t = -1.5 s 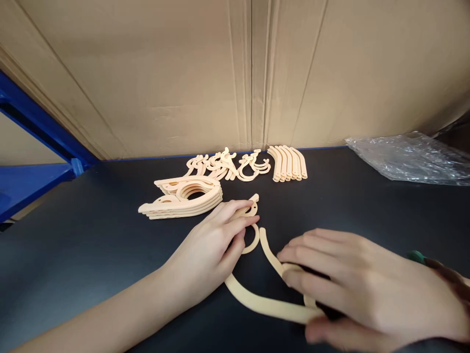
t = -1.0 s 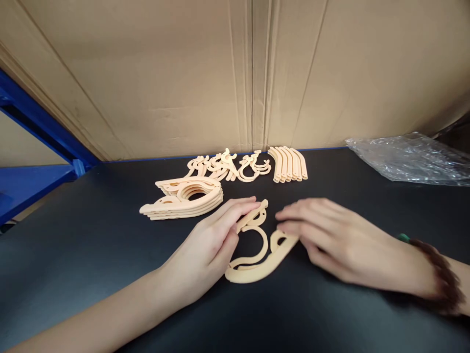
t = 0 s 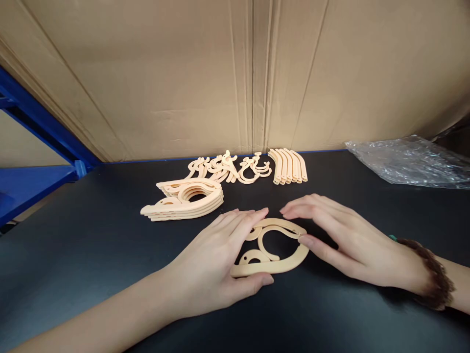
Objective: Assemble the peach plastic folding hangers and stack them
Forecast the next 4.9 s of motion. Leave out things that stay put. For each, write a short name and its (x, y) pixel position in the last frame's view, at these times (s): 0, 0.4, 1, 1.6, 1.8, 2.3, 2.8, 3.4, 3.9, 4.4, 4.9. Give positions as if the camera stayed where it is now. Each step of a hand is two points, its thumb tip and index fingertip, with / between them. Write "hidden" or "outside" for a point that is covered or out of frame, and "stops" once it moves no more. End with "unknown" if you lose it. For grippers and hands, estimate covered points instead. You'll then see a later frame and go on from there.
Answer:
peach folding hanger: (270, 247) (276, 239) (281, 234) (189, 188) (180, 192) stops
left hand: (267, 278)/(270, 213) (261, 263)/(275, 218) (253, 250)/(286, 207) (184, 204)/(197, 165) (177, 188)/(191, 167) (171, 182)/(188, 169) (175, 207)/(190, 170) (158, 215)/(172, 173) (160, 212)/(172, 172) (160, 210)/(171, 172) (161, 210)/(168, 161)
right hand: (299, 235)/(283, 221) (297, 227)/(315, 242) (317, 193)/(305, 222) (295, 220)/(297, 236) (294, 223)/(294, 237) stops

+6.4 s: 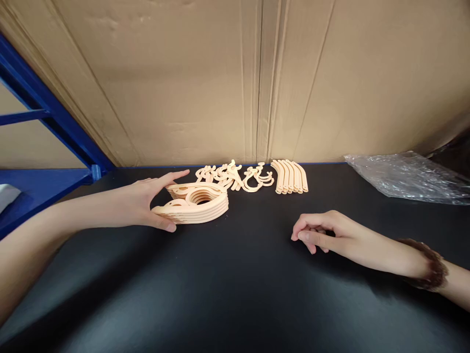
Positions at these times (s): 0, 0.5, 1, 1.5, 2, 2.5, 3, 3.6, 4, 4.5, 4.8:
peach notched hanger end piece: hidden hidden hidden (226, 177) (230, 176) (268, 194) (268, 274) (260, 271) (253, 266) (249, 263) (248, 264)
left hand: (179, 220)/(185, 171) (177, 220)/(185, 172) (175, 218)/(179, 165) (225, 182)/(222, 176) (226, 181)/(223, 179) (249, 193)/(248, 191) (249, 259)/(258, 265) (246, 276)/(267, 264) (234, 269)/(257, 261) (228, 265)/(251, 257) (229, 261)/(253, 256)
right hand: (294, 232)/(295, 247) (295, 232)/(295, 246) (295, 232)/(295, 245) (296, 234)/(296, 246) (297, 234)/(297, 246) (297, 229)/(294, 241) (296, 232)/(293, 242) (286, 227)/(286, 239) (240, 172)/(245, 176) (235, 176)/(237, 170) (233, 174)/(236, 170)

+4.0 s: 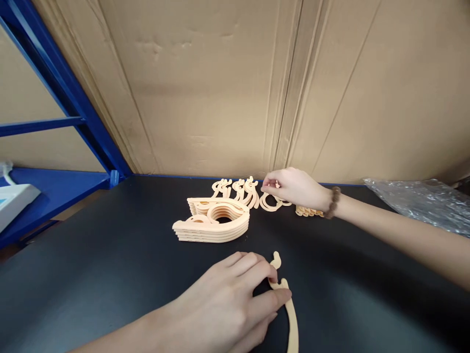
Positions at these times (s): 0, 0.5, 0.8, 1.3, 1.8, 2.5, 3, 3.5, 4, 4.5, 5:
peach notched hanger end piece: (253, 192) (253, 194) (252, 193) (274, 192) (299, 307) (297, 307) (290, 304) (292, 307) stops
left hand: (268, 306)/(293, 298) (258, 298)/(283, 291) (261, 295)/(287, 290) (262, 289)/(267, 303) (262, 279)/(260, 290) (265, 281)/(272, 280) (264, 284)/(282, 275) (262, 283)/(285, 279) (260, 276)/(278, 273) (260, 278)/(274, 282) (261, 278)/(279, 276)
right hand: (263, 189)/(267, 193) (253, 191)/(255, 185) (252, 190)/(254, 185) (266, 182)/(280, 196) (283, 277)/(302, 297) (286, 274)/(300, 301) (285, 292)/(300, 311) (287, 298)/(303, 317) (288, 294)/(305, 315) (288, 286)/(306, 310) (285, 297)/(300, 302)

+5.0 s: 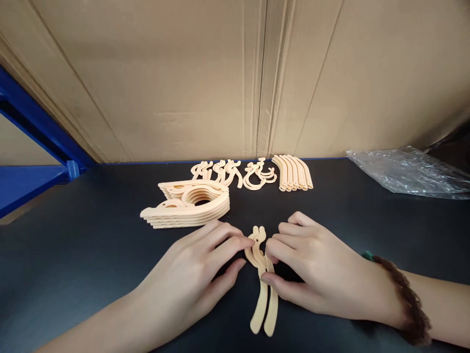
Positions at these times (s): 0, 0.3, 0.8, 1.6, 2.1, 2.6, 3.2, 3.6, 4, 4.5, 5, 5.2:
peach curved hanger arm: hidden hidden (300, 171) (300, 171) (300, 172) (302, 172) (306, 160) (304, 215) (308, 221) (307, 218) (307, 218) (298, 214)
peach curved hanger arm: hidden hidden (305, 170) (305, 170) (305, 171) (307, 171) (311, 157) (308, 210) (308, 216) (307, 210) stops
left hand: (238, 257)/(257, 253) (238, 255)/(258, 250) (239, 256)/(257, 250) (237, 256)/(259, 252) (237, 256)/(259, 252) (237, 258)/(260, 256) (236, 260)/(259, 257) (240, 262)/(261, 251) (249, 281)/(269, 253) (248, 280)/(269, 250) (258, 297)/(273, 268) (254, 289)/(268, 261)
right hand: (263, 271)/(278, 273) (264, 273)/(279, 275) (263, 266)/(277, 269) (296, 157)/(307, 156) (294, 165)/(296, 160) (296, 165)/(296, 160) (297, 154)/(296, 134) (304, 210)/(271, 181) (304, 216)/(275, 197) (294, 211)/(280, 194) (288, 205)/(281, 193) (276, 189)/(270, 187)

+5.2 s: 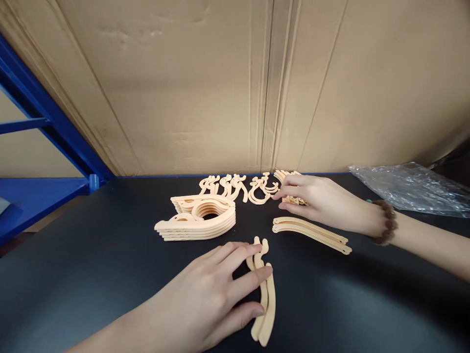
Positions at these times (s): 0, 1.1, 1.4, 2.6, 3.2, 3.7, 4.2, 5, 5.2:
peach notched hanger end piece: (263, 288) (260, 244) stops
peach notched hanger end piece: (271, 288) (264, 241) stops
peach curved hanger arm: (312, 233) (312, 233) (312, 233) (312, 233) (314, 235) (292, 266) (258, 277) (276, 275) (276, 274)
peach hanger hook: (258, 197) (275, 248) (283, 261) (336, 238) (366, 215) (362, 222) (354, 244) (344, 255) (344, 260)
left hand: (261, 304)/(274, 276) (275, 268)/(268, 296) (296, 271)/(285, 303) (309, 207)/(302, 237) (286, 229)/(278, 235) (283, 209)/(281, 213) (294, 269)/(286, 293) (303, 289)/(309, 293) (306, 288)/(313, 292)
right hand: (281, 204)/(275, 201) (302, 264)/(300, 274) (315, 297)/(315, 307) (348, 311)/(339, 270) (338, 252)/(337, 246) (343, 245)/(337, 248) (336, 278)/(324, 254) (338, 284)/(331, 275) (335, 290)/(328, 282)

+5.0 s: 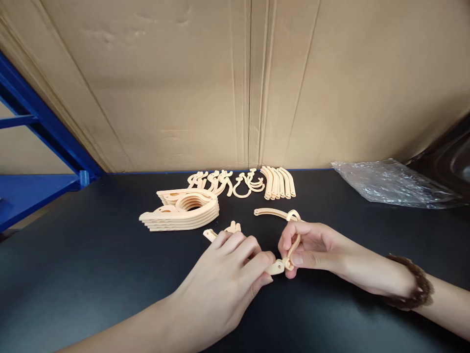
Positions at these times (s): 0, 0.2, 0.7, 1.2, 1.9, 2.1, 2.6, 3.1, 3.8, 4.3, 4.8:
peach curved hanger arm: (245, 258) (245, 257) (243, 259) (242, 257) (237, 253) (234, 252) (233, 263) (232, 260) (230, 280) (232, 281) (230, 277)
peach curved hanger arm: (284, 215) (284, 215) (284, 215) (284, 215) (284, 215) (284, 215) (287, 216) (290, 240) (283, 247) (283, 254) (285, 259)
peach hanger hook: (296, 237) (296, 241) (300, 243) (302, 241) (301, 241) (294, 232) (255, 208) (244, 205) (256, 222) (259, 225) (262, 226)
left hand: (264, 267)/(272, 272) (267, 267)/(275, 271) (267, 270)/(268, 277) (266, 265)/(265, 269) (259, 259)/(270, 259) (258, 256)/(270, 245) (253, 243)/(254, 247) (250, 227)/(243, 245) (262, 244)/(264, 243) (262, 249)/(261, 257) (263, 255)/(260, 266)
right hand: (288, 261)/(288, 255) (286, 266)/(285, 261) (284, 274)/(292, 271) (279, 265)/(285, 266) (275, 258)/(285, 265) (279, 258)/(272, 249) (292, 220)/(290, 221) (290, 240)/(303, 249) (288, 251)/(298, 245) (289, 256)/(298, 250) (285, 261)/(299, 258)

